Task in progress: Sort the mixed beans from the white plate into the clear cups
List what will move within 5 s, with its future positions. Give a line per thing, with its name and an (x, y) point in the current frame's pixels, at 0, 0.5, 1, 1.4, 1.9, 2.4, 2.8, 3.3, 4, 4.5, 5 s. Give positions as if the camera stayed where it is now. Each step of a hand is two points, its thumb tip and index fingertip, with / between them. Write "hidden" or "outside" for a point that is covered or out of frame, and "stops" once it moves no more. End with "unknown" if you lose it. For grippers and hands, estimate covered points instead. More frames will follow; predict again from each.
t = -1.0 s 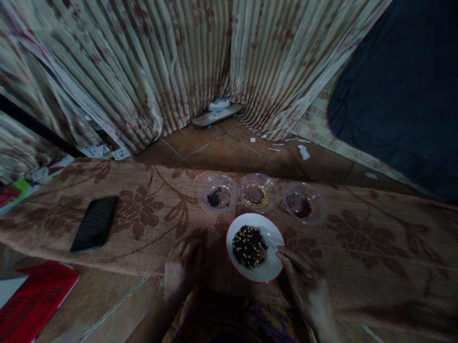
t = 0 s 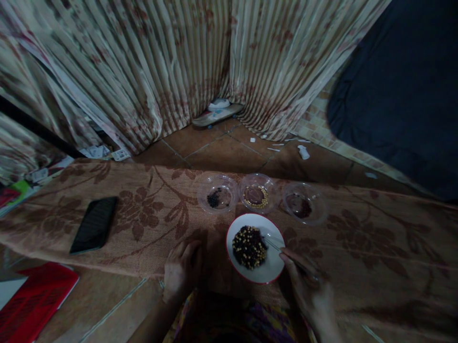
metal tweezers: (291, 258) (350, 237) (297, 259) (292, 257) (288, 256) (301, 255) (353, 232) (291, 256) (287, 254) (304, 251) (336, 238)
right hand: (283, 258)/(280, 253) (338, 228)/(334, 228) (290, 257)/(287, 253) (284, 256)/(281, 253) (281, 255)/(277, 253) (294, 252)/(291, 251) (343, 227)/(339, 227) (284, 254)/(280, 250) (281, 252)/(277, 249) (299, 249)/(296, 245) (323, 236)/(323, 232)

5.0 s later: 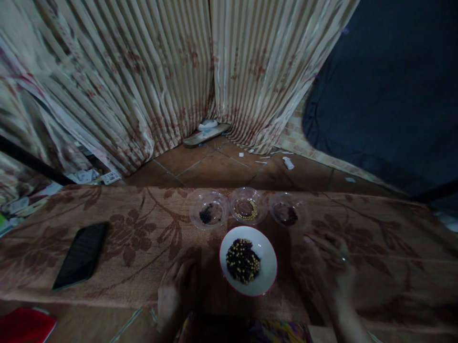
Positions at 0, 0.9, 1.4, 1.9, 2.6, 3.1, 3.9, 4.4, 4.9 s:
metal tweezers: (318, 243) (277, 264) (281, 263) (328, 241) (277, 262) (276, 262) (329, 235) (279, 264) (277, 264)
right hand: (307, 241)/(307, 238) (272, 261)/(268, 257) (275, 262)/(273, 258) (318, 236)/(319, 234) (271, 259)/(267, 255) (271, 261)/(267, 257) (321, 232)/(320, 229) (272, 264)/(269, 259) (271, 262)/(268, 258)

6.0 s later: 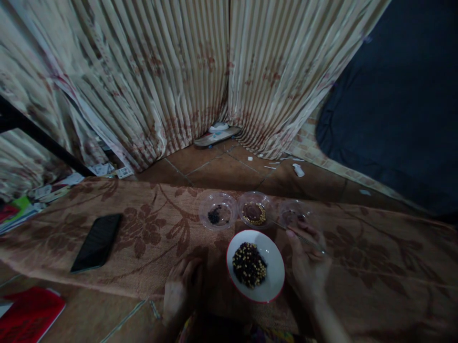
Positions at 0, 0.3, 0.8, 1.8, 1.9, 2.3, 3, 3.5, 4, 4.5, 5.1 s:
metal tweezers: (298, 233) (302, 265) (285, 272) (281, 272) (281, 272) (282, 272) (287, 271) (342, 249) (293, 274) (288, 273) (288, 274)
right hand: (291, 234)/(290, 229) (293, 261)/(293, 257) (280, 270)/(276, 265) (276, 270)/(272, 266) (276, 270)/(273, 266) (276, 271)/(273, 266) (282, 271)/(279, 267) (332, 243)/(330, 239) (285, 271)/(284, 268) (282, 271)/(279, 269) (280, 272)/(277, 269)

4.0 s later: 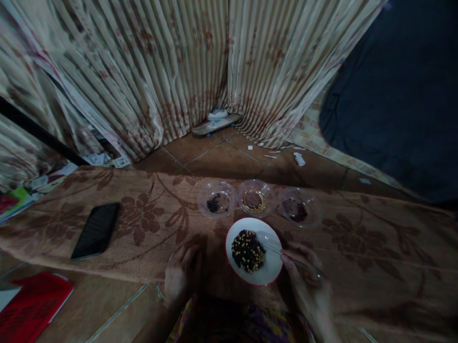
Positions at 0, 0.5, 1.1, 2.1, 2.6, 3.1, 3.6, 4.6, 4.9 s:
metal tweezers: (291, 259) (286, 258) (286, 259) (297, 254) (283, 252) (282, 254) (281, 255) (338, 237) (293, 256)
right hand: (284, 257)/(283, 254) (280, 257)/(277, 254) (279, 258)/(276, 255) (293, 251)/(290, 247) (276, 250)/(273, 247) (276, 252)/(272, 249) (275, 254)/(272, 249) (328, 231)/(327, 230) (288, 253)/(285, 250)

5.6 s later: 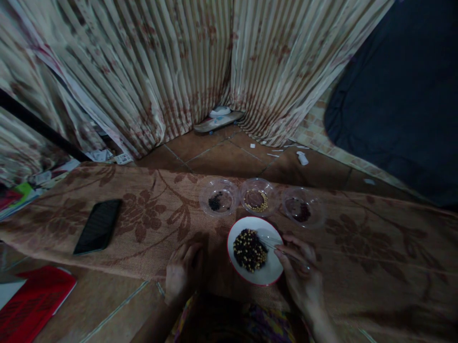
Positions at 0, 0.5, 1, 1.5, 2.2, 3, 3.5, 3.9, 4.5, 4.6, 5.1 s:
metal tweezers: (284, 253) (286, 253) (296, 252) (325, 245) (282, 254) (280, 232) (267, 214) (290, 251) (289, 254) stops
right hand: (278, 253)/(275, 250) (279, 254)/(275, 250) (292, 250)/(290, 247) (311, 240)/(309, 237) (275, 253)/(272, 249) (274, 232)/(271, 229) (262, 216)/(260, 213) (285, 251)/(284, 248) (283, 256)/(281, 253) stops

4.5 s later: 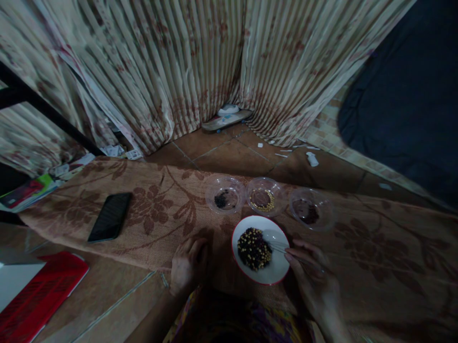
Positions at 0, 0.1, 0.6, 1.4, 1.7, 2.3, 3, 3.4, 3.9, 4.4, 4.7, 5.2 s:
metal tweezers: (295, 255) (295, 255) (295, 257) (299, 255) (263, 207) (309, 246) (293, 254) (292, 254) (294, 254) (324, 250) (295, 256) (293, 256)
right hand: (288, 256)/(286, 254) (288, 256)/(286, 254) (289, 258)/(287, 255) (292, 254)/(290, 252) (259, 211)/(255, 210) (296, 243)/(295, 242) (288, 255)/(285, 251) (286, 255)/(283, 251) (289, 254)/(287, 252) (310, 247)/(308, 245) (289, 256)/(286, 253) (287, 256)/(284, 253)

